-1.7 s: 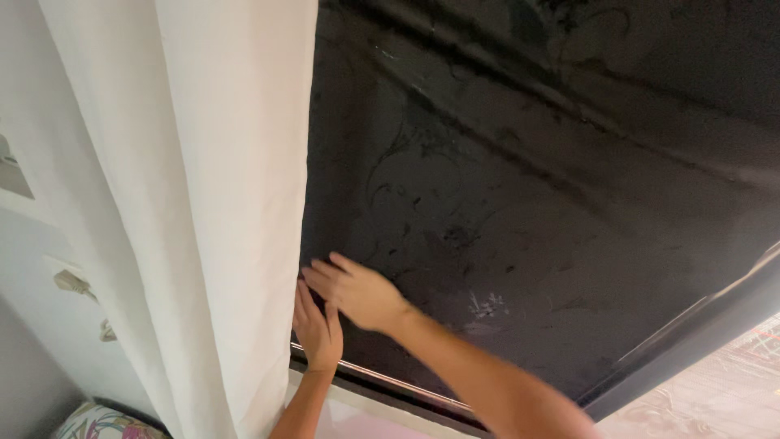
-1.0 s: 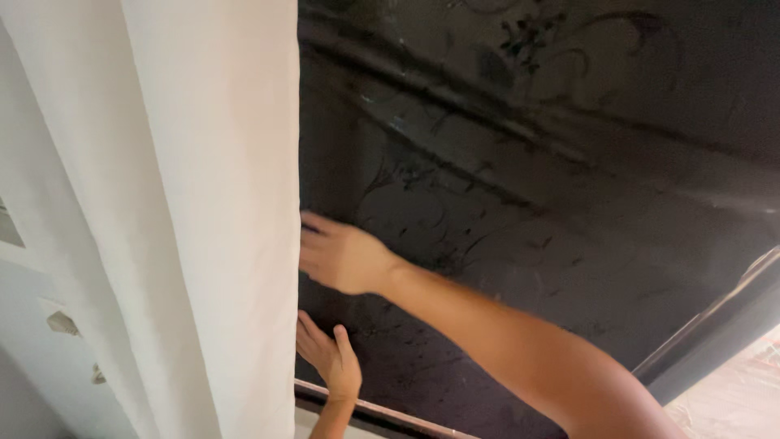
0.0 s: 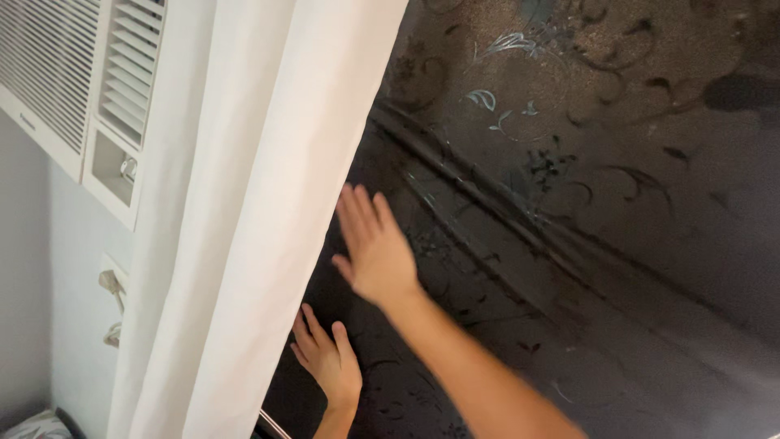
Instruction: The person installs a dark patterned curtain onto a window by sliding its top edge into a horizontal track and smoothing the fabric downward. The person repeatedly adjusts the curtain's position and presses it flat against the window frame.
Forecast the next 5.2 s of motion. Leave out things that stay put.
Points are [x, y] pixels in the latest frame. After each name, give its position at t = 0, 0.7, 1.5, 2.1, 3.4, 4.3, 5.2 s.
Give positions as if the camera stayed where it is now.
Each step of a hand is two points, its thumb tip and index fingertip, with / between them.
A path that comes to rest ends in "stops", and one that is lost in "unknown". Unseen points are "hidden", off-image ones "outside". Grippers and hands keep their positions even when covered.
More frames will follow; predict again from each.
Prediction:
black floral-patterned window covering sheet: [518, 262] [520, 259] [491, 259] [489, 274] [485, 288] [477, 306] [533, 290]
left hand: [337, 323]/[304, 307] [305, 371]/[279, 365] [294, 413]/[266, 406] outside/[269, 411] outside/[270, 410] outside/[315, 429] outside/[556, 424]
right hand: [338, 260]/[346, 201] [353, 318]/[361, 269] [380, 416]/[400, 378] outside outside outside outside/[605, 437]

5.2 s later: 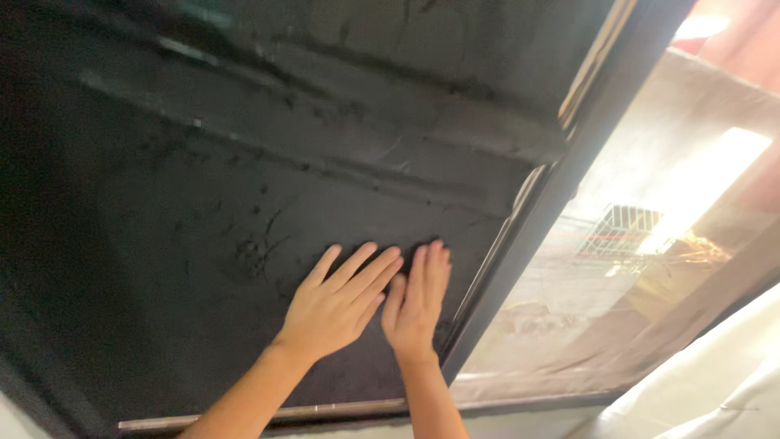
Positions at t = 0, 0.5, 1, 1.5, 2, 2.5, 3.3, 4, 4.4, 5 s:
black floral-patterned window covering sheet: [323, 146] [289, 124] [261, 114] [245, 107] [244, 112] [244, 114] [245, 114] [271, 129] [280, 126] [271, 120]
left hand: [378, 296]/[392, 262] [401, 233]/[426, 186] [408, 230]/[435, 189] [425, 229]/[461, 184] [427, 231]/[465, 184] [439, 226]/[481, 183] [346, 215]/[366, 162] [196, 138]/[54, 70] [170, 108]/[42, 46] [245, 70]/[97, 0]
right hand: [406, 274]/[432, 248] [466, 220]/[489, 192] [560, 149]/[574, 156] [548, 144]/[549, 163] [529, 152]/[540, 161] [565, 123]/[567, 121] [562, 117]/[562, 121] [564, 114]/[566, 125] [573, 98]/[576, 122] [582, 106]/[594, 110]

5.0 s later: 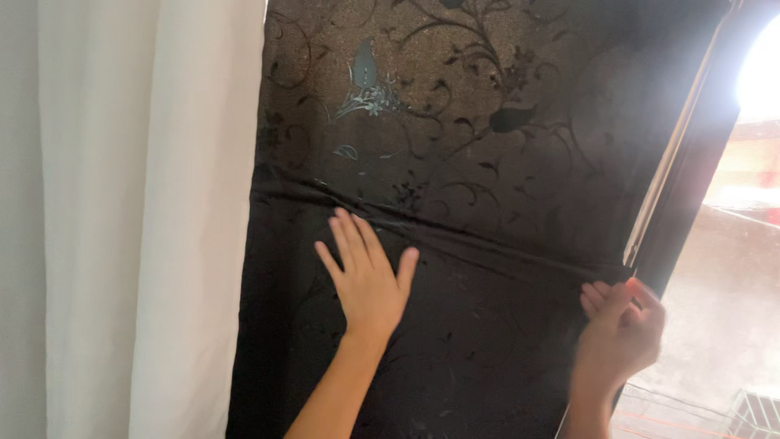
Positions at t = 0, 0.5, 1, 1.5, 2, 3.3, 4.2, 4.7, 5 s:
black floral-patterned window covering sheet: [420, 274] [417, 275] [420, 267] [419, 261] [420, 274] [437, 275] [433, 257] stops
left hand: [412, 248]/[355, 217] [371, 257]/[333, 214] [361, 182]/[353, 166] [319, 134]/[277, 102] [312, 104]/[259, 79] [317, 38]/[263, 16] outside outside outside
right hand: [623, 282]/[635, 285] [486, 309]/[479, 287] [585, 214]/[640, 194] [602, 204]/[659, 191] [627, 191]/[643, 181] [646, 150]/[683, 136] [638, 140]/[695, 114] [663, 143]/[685, 121] [664, 141]/[676, 128]

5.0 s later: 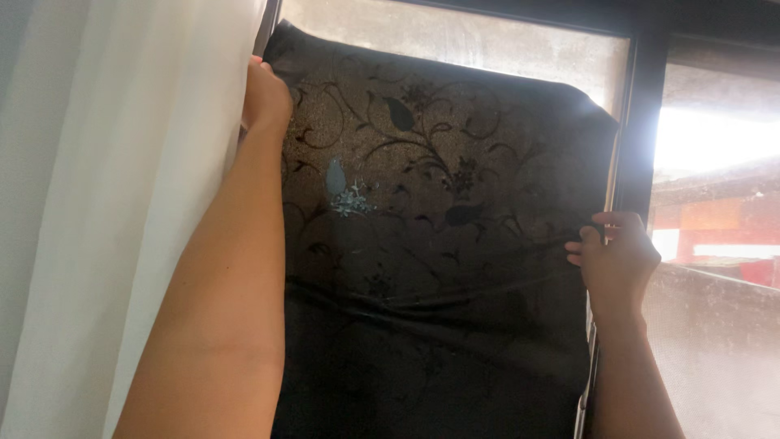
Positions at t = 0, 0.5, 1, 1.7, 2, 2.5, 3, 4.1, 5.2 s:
black floral-patterned window covering sheet: [408, 348] [411, 349] [400, 354] [398, 355] [395, 362] [393, 358] [393, 361] [385, 359] [387, 351]
left hand: [262, 67]/[261, 66] [274, 80]/[240, 72] [253, 154]/[243, 149] [249, 154]/[252, 160] [251, 158]/[260, 166] [251, 159]/[254, 168] [251, 163]/[250, 168] [393, 374]/[397, 333] [443, 350]/[421, 299]
right hand: [589, 230]/[597, 219] [595, 235]/[587, 230] [595, 229]/[585, 228] [597, 233]/[583, 230] [600, 235]/[587, 228] [604, 227]/[587, 226] [573, 255]/[591, 223] [537, 249]/[592, 233] [545, 248]/[595, 225]

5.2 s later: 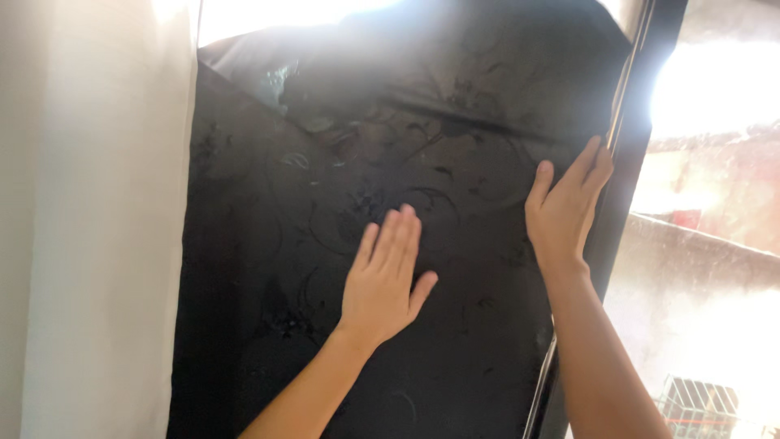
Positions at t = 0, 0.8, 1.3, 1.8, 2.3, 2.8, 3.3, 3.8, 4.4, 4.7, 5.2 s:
black floral-patterned window covering sheet: [372, 274] [361, 277] [353, 273] [350, 277] [352, 273] [354, 269] [371, 287] [373, 276] [363, 266] [372, 264] [375, 264]
left hand: [435, 271]/[413, 216] [482, 270]/[461, 214] [542, 296]/[538, 232] [556, 343]/[562, 297] [541, 323]/[556, 264] [502, 269]/[520, 205] [453, 220]/[463, 168] [333, 169]/[318, 136] [274, 256]/[240, 212] [302, 308]/[261, 274] [251, 333]/[192, 312]
right hand: [544, 165]/[600, 140] [575, 174]/[598, 136] [576, 173]/[597, 132] [581, 177]/[597, 136] [582, 177]/[599, 135] [581, 179]/[596, 136] [454, 225]/[475, 182] [505, 202]/[563, 168] [407, 289]/[459, 234] [357, 319]/[403, 277] [430, 336]/[491, 316]

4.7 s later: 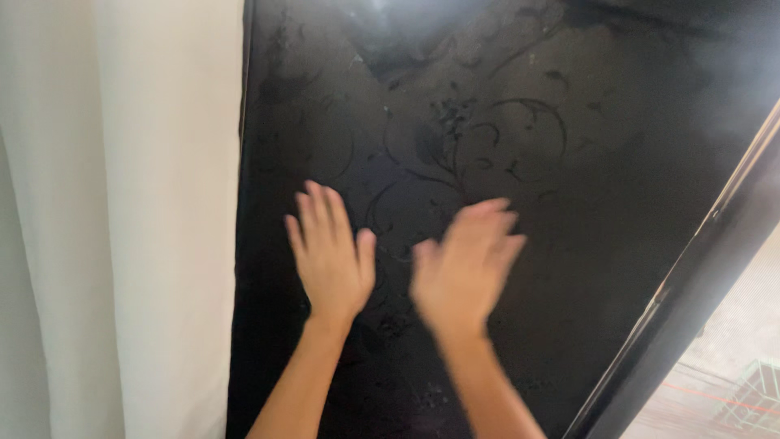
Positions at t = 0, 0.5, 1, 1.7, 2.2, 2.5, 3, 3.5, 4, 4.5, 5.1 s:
black floral-patterned window covering sheet: [445, 189] [449, 189] [448, 186] [446, 196] [449, 204] [441, 209] [423, 232] [429, 253] [427, 250] [452, 208] [458, 180]
left hand: [366, 228]/[327, 187] [315, 247]/[261, 219] [304, 294]/[253, 272] [336, 356]/[294, 335] [299, 401]/[259, 397] [276, 423]/[248, 435] [270, 431]/outside [267, 433]/outside [257, 434]/outside [374, 340]/[335, 312] [428, 126]/[399, 86]
right hand: [422, 247]/[478, 207] [501, 275]/[580, 262] [337, 304]/[352, 252] [363, 323]/[411, 289] [436, 389]/[480, 362] [376, 420]/[399, 386] outside outside outside [420, 398]/[434, 364] [458, 197]/[513, 134]

